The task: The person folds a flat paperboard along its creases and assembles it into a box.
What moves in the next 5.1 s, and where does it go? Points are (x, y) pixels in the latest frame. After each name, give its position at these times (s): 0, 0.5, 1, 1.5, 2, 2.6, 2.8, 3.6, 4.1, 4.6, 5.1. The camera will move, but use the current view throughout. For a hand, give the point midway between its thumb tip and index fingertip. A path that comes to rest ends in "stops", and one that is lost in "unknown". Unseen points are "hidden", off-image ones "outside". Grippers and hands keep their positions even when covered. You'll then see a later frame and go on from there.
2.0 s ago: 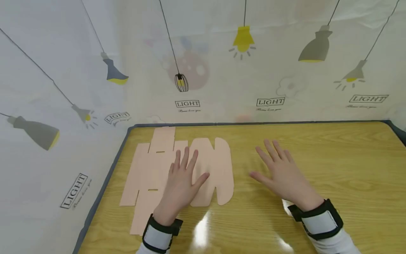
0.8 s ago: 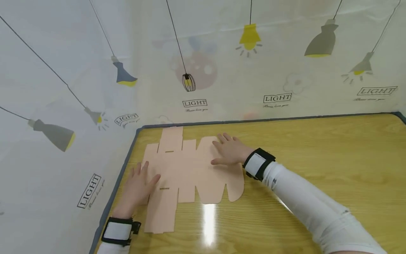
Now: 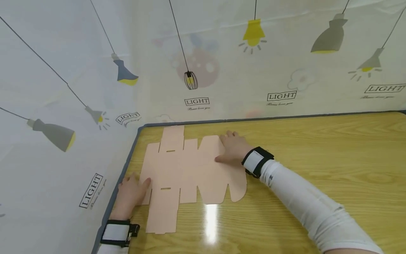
pink die-cut paperboard box blank: (188, 170) (192, 174) (200, 177) (222, 178) (245, 180) (252, 182) (251, 183) (251, 178) (256, 179) stops
left hand: (145, 174) (151, 176) (157, 172) (177, 158) (204, 150) (210, 177) (209, 188) (210, 168) (214, 158) (217, 157) (239, 172)
right hand: (217, 146) (223, 151) (237, 156) (264, 166) (290, 180) (299, 182) (299, 185) (300, 211) (293, 226) (287, 229) (282, 198)

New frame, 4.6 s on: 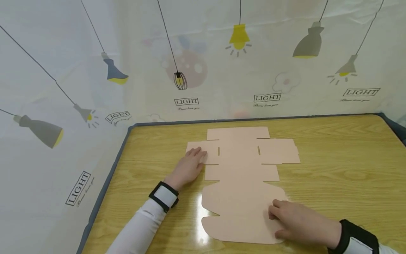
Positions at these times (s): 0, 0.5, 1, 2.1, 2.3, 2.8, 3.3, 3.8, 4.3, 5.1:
left hand: (206, 156) (226, 170) (245, 200) (253, 209) unknown
right hand: (271, 224) (266, 195) (269, 175) (253, 145) (251, 139) (248, 135) (253, 132) (255, 127) (259, 123) (267, 129)

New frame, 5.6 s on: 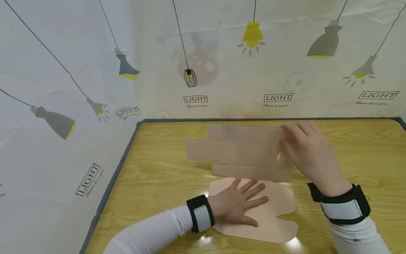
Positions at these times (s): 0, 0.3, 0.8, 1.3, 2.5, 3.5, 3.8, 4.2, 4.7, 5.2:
right hand: (279, 134) (279, 134) (279, 132) (279, 138) (275, 145) (274, 145) (271, 143) (261, 142) stops

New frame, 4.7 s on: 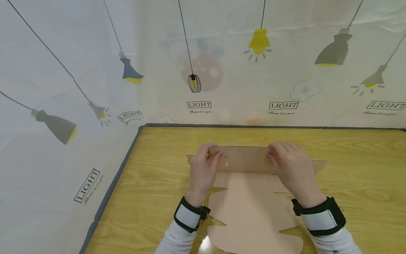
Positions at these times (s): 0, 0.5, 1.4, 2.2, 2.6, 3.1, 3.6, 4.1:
pink die-cut paperboard box blank: (251, 183) (250, 180) (249, 176) (248, 173) (249, 173) (248, 175) stops
left hand: (220, 149) (226, 153) (228, 152) (213, 147) (213, 156) (223, 166) stops

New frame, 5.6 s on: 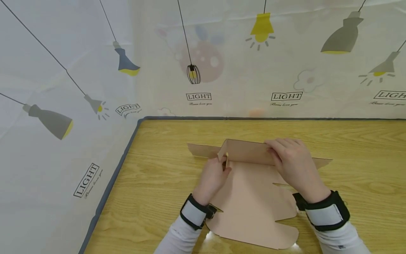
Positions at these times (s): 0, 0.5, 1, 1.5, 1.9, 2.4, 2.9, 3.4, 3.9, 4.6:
left hand: (228, 164) (227, 160) (227, 160) (227, 161) (226, 161) (198, 140) (199, 147) (199, 152) (199, 156) (204, 159)

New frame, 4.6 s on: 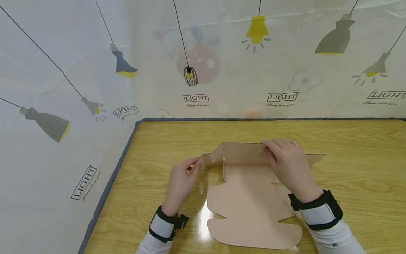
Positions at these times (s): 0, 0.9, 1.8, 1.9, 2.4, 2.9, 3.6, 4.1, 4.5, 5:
left hand: (202, 159) (212, 165) (207, 173) (207, 173) (208, 170) (218, 171) (222, 173) (226, 168) (222, 167) (221, 161)

